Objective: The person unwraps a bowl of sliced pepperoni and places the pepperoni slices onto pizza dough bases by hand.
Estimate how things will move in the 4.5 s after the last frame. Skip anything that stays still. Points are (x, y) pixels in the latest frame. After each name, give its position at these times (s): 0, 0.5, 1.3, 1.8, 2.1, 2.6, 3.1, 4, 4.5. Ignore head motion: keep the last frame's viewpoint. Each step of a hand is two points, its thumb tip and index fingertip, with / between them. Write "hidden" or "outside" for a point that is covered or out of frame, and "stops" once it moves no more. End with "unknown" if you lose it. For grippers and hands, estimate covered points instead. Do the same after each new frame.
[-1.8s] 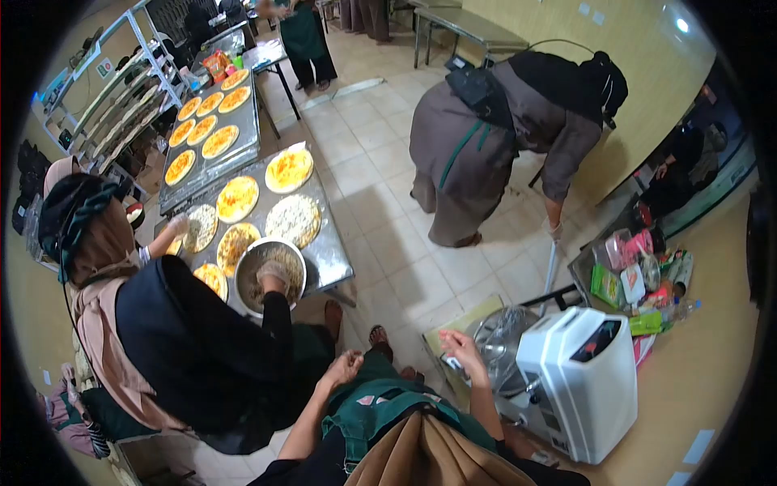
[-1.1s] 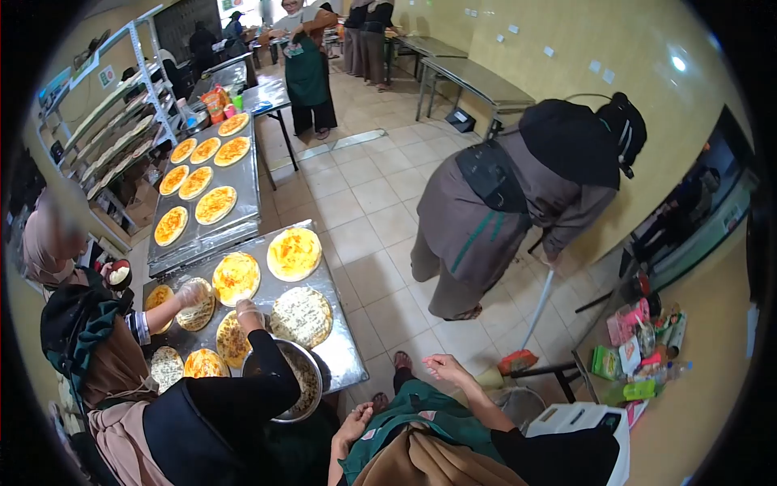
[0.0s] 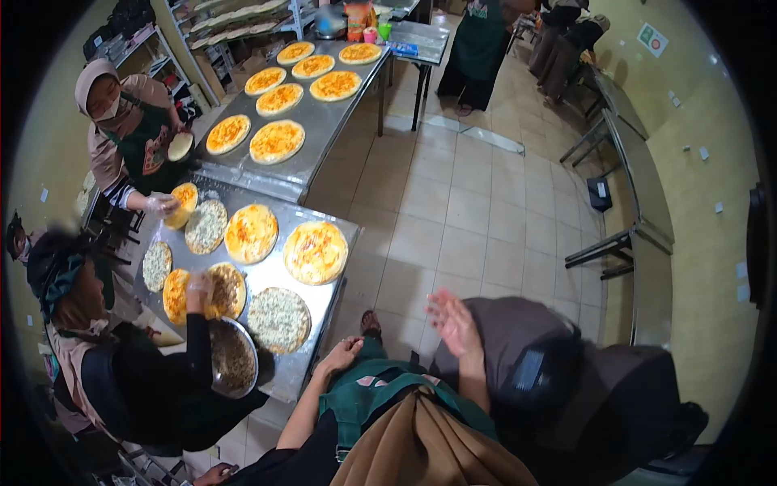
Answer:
left hand: (361, 344)/(362, 341) (394, 281)/(393, 282) (415, 200)/(410, 207) (467, 118)/(463, 123) (525, 101)/(522, 105) (516, 98)/(514, 102) (522, 66)/(517, 71) (517, 59)/(516, 60) (503, 23)/(500, 26)
right hand: (452, 304)/(441, 292) (486, 282)/(481, 277) (537, 165)/(534, 165) (544, 203)/(543, 203) (555, 180)/(553, 180) (586, 127)/(584, 128) (573, 112)/(568, 115) (554, 48)/(550, 50) (544, 57)/(543, 58)

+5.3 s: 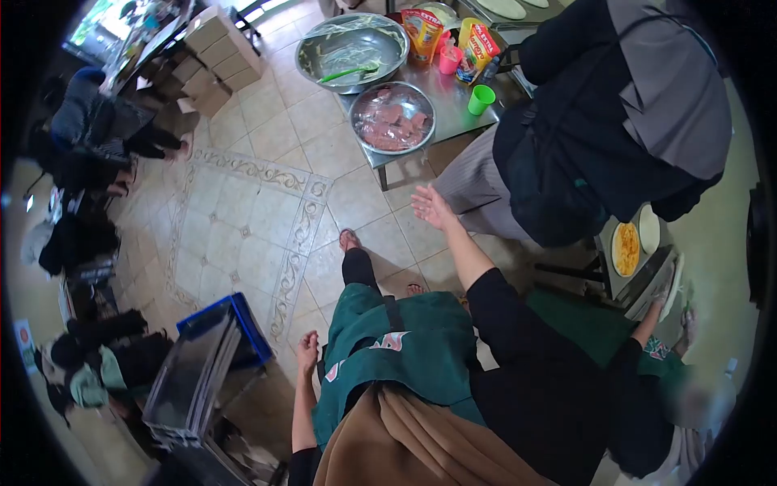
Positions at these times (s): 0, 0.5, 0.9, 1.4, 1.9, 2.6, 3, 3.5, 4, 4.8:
stack of pepperoni slices: hidden hidden hidden hidden hidden (402, 117) (404, 143) (366, 282) (419, 413) outside
left hand: (314, 335)/(317, 334) (335, 167)/(340, 161) (388, 144)/(395, 123) (398, 133)/(409, 122) (397, 131)/(408, 121) (397, 127)/(408, 120) (400, 129)/(410, 124) (380, 183)/(389, 173) (426, 332)/(426, 318) outside
right hand: (428, 184)/(416, 188) (427, 144)/(417, 150) (431, 142)/(431, 145) (400, 141)/(407, 133) (380, 114)/(389, 105) (385, 113)/(396, 109) (396, 140)/(409, 140) (363, 274)/(369, 286) (414, 412)/(418, 413) outside

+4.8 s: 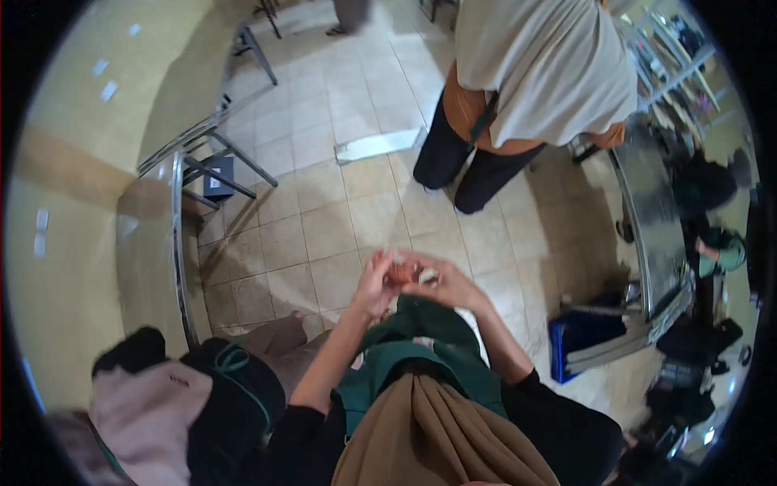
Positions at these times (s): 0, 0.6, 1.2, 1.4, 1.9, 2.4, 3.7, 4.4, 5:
stack of pepperoni slices: (399, 272) (338, 49) outside outside outside outside outside outside outside
left hand: (389, 253)/(390, 248) (333, 46)/(334, 55) outside outside outside outside outside outside outside
right hand: (407, 290)/(398, 254) (350, 39)/(345, 40) outside outside outside outside outside outside outside

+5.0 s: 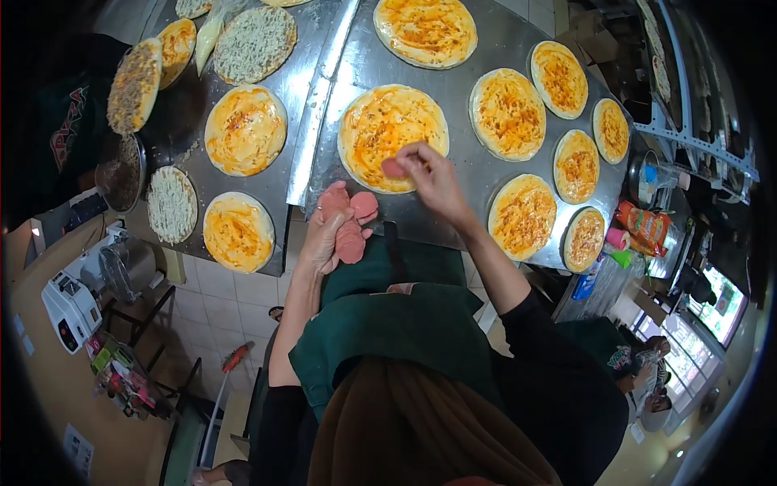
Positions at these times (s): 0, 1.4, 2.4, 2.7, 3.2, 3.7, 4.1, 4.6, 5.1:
stack of pepperoni slices: (344, 221) (344, 225) (353, 206) (348, 206) (344, 205) (357, 199) (356, 200) (352, 196) (352, 193)
round pepperoni slice: (395, 168) (396, 135) stops
round pepperoni slice: hidden hidden hidden (386, 210) (436, 149) stops
left hand: (353, 210)/(346, 184) (336, 209)/(338, 192) (353, 196)/(338, 181) (353, 194)/(336, 182) (345, 192)/(331, 179) (356, 189)/(341, 176) (353, 190)/(339, 179) (351, 186)/(336, 177) (349, 178)/(343, 172)
right hand: (402, 161)/(401, 158) (418, 178)/(418, 171) (388, 227)/(388, 215) (401, 209)/(399, 205) (440, 164)/(440, 156) (386, 228)/(389, 207) (390, 221)/(387, 210) (385, 216)/(378, 204) (420, 159)/(415, 161)

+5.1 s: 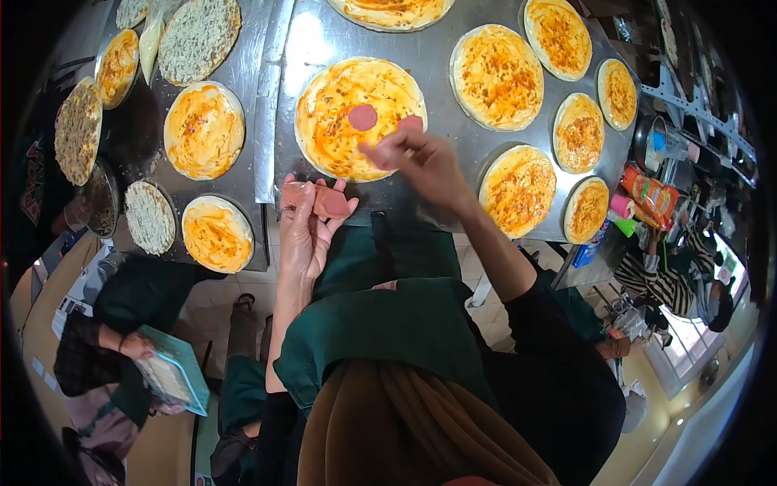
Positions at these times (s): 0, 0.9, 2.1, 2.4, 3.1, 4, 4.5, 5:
stack of pepperoni slices: (313, 199) (304, 196) hidden hidden (308, 201) (300, 208) (296, 204) (294, 199)
round pepperoni slice: (376, 154) (400, 87) stops
round pepperoni slice: hidden hidden (403, 85) (419, 81) (337, 177) (329, 190) (323, 184) (317, 180)
left hand: (306, 185)/(303, 173) (296, 186)/(286, 169) unknown
right hand: (387, 152)/(381, 153) (422, 103)/(413, 89) (414, 87)/(414, 80) (434, 80)/(425, 84) (355, 174)/(353, 167) (343, 236)/(338, 221) (340, 233)/(339, 213) (340, 216)/(340, 202)

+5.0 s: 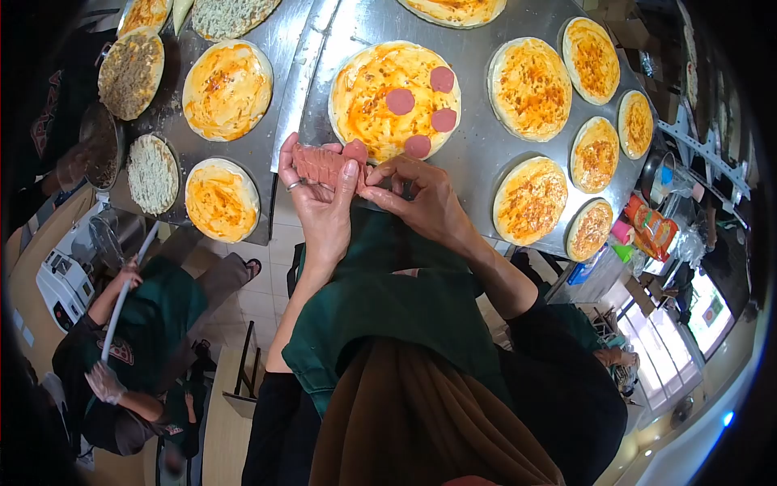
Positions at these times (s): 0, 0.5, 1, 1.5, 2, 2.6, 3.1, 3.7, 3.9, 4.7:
stack of pepperoni slices: (327, 168) (324, 168) (309, 175) (311, 169) (311, 173) (299, 183) (306, 180) (295, 189) (293, 189) (297, 183)
round pepperoni slice: (354, 152) (351, 153) (333, 157) (337, 150) (337, 153) (323, 165) (330, 159) (318, 171) (315, 171) (327, 165)
round pepperoni slice: hidden (389, 147) (400, 60) stops
round pepperoni slice: hidden hidden hidden hidden (334, 177) (353, 81) stops
round pepperoni slice: hidden hidden hidden hidden hidden hidden hidden (342, 111) (346, 121) (342, 131)
left hand: (353, 165)/(297, 135) (332, 161)/(299, 138) (309, 165)/(280, 150) (309, 161)/(289, 144) (308, 163)/(294, 147) (294, 173)/(278, 159) (299, 171)/(288, 155) (290, 179)/(278, 165) (286, 179)/(275, 165) (296, 176)/(287, 157)
right hand: (373, 193)/(374, 179) (404, 149)/(400, 146) (404, 78)/(404, 67) (351, 186)/(351, 164) (351, 189)/(348, 176) (362, 102)/(360, 89) (342, 203)/(341, 178) (359, 125)/(351, 115) (364, 140)/(350, 126) (334, 212)/(328, 192)

